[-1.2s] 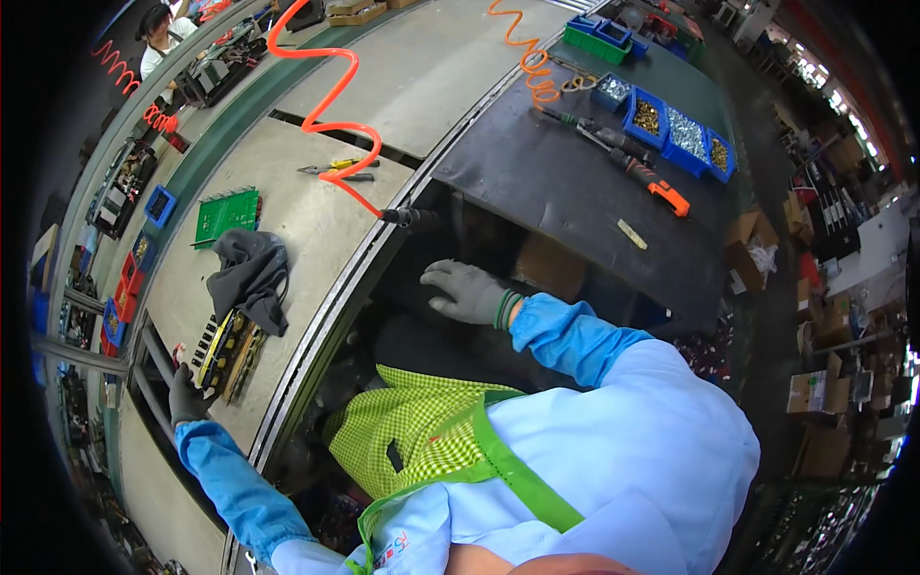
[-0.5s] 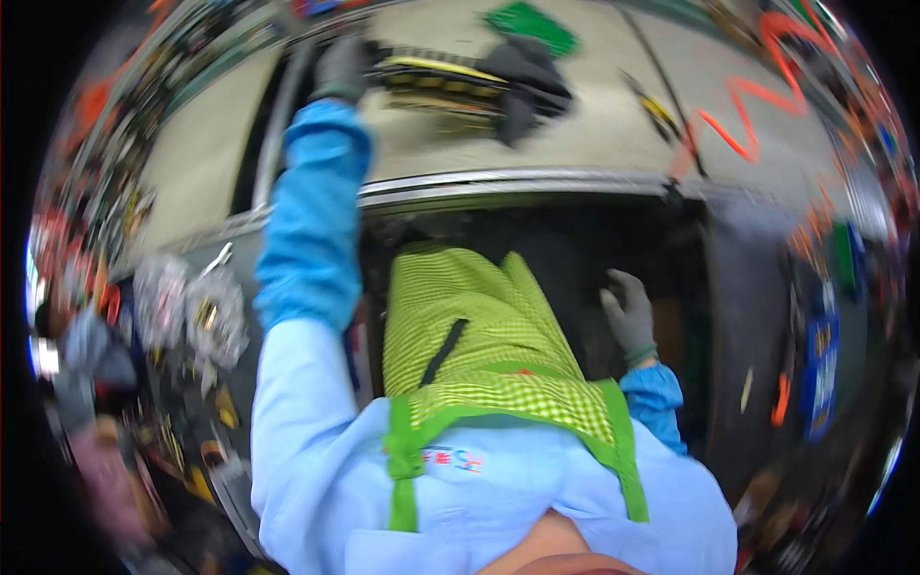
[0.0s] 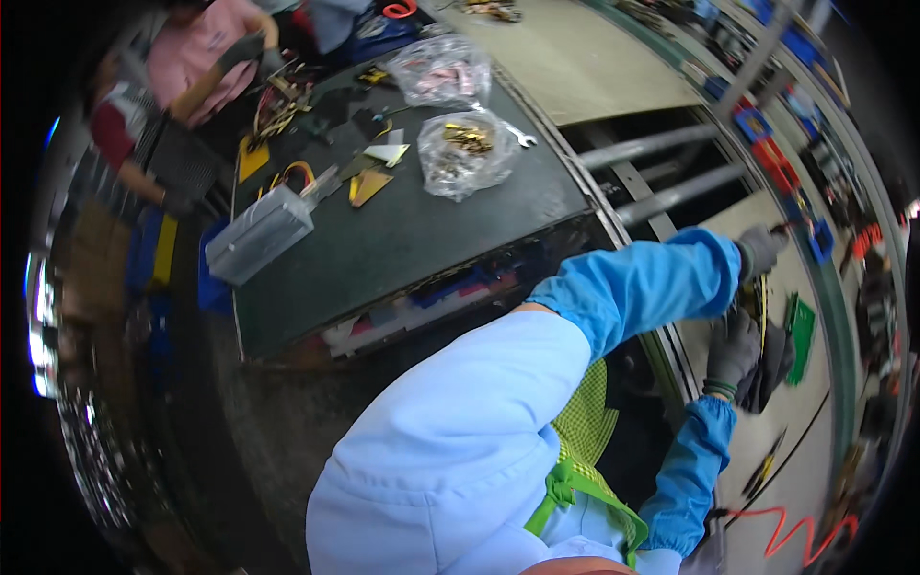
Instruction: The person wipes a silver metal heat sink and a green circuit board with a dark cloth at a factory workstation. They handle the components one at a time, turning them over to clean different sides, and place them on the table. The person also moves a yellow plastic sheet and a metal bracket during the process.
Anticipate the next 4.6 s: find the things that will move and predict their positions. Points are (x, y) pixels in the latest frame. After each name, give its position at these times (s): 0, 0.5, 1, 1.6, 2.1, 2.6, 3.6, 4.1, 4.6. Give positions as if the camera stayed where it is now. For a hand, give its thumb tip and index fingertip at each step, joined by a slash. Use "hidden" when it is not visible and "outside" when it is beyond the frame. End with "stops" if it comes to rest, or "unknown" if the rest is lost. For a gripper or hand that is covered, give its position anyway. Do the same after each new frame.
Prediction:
left hand: (782, 233)/(777, 250) (725, 240)/(717, 236) (686, 371)/(681, 363) (694, 407)/(695, 398) (686, 398)/(686, 390) (668, 441)/(670, 437) (672, 442)/(680, 437) (701, 442)/(713, 438) (705, 442)/(716, 440)
right hand: (719, 322)/(740, 311) (724, 292)/(735, 289) (665, 467)/(686, 461) outside outside outside (568, 510)/(578, 524) (564, 503)/(564, 517) (566, 505)/(562, 517)

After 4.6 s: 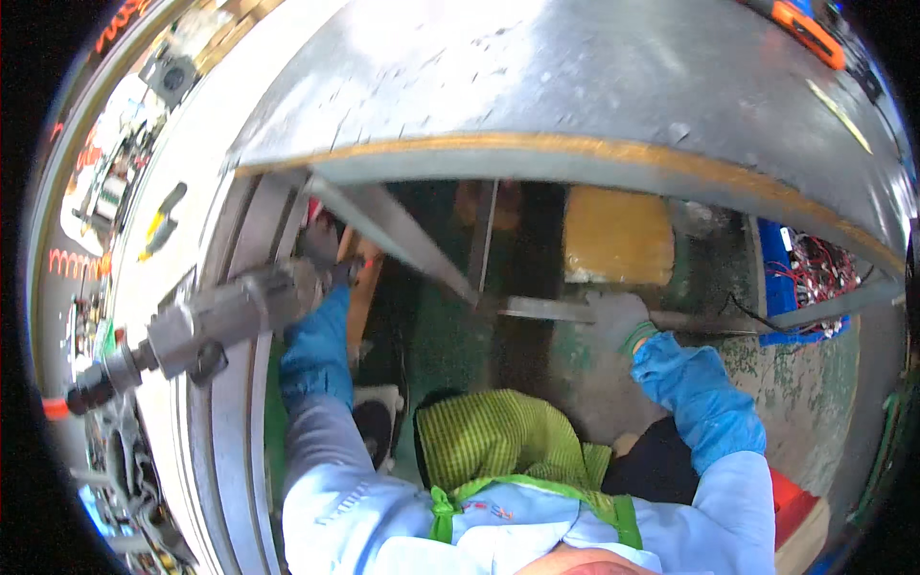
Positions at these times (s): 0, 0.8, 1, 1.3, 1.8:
hammer with wooden handle: hidden (460, 382) (524, 489) hidden (200, 72)
left hand: (339, 243)/(326, 231) (472, 395)/(474, 369) (593, 565)/(638, 521) unknown
right hand: (580, 327)/(598, 302) (609, 357)/(612, 315) (642, 418)/(645, 388) (690, 497)/(687, 460) (751, 490)/(752, 468)

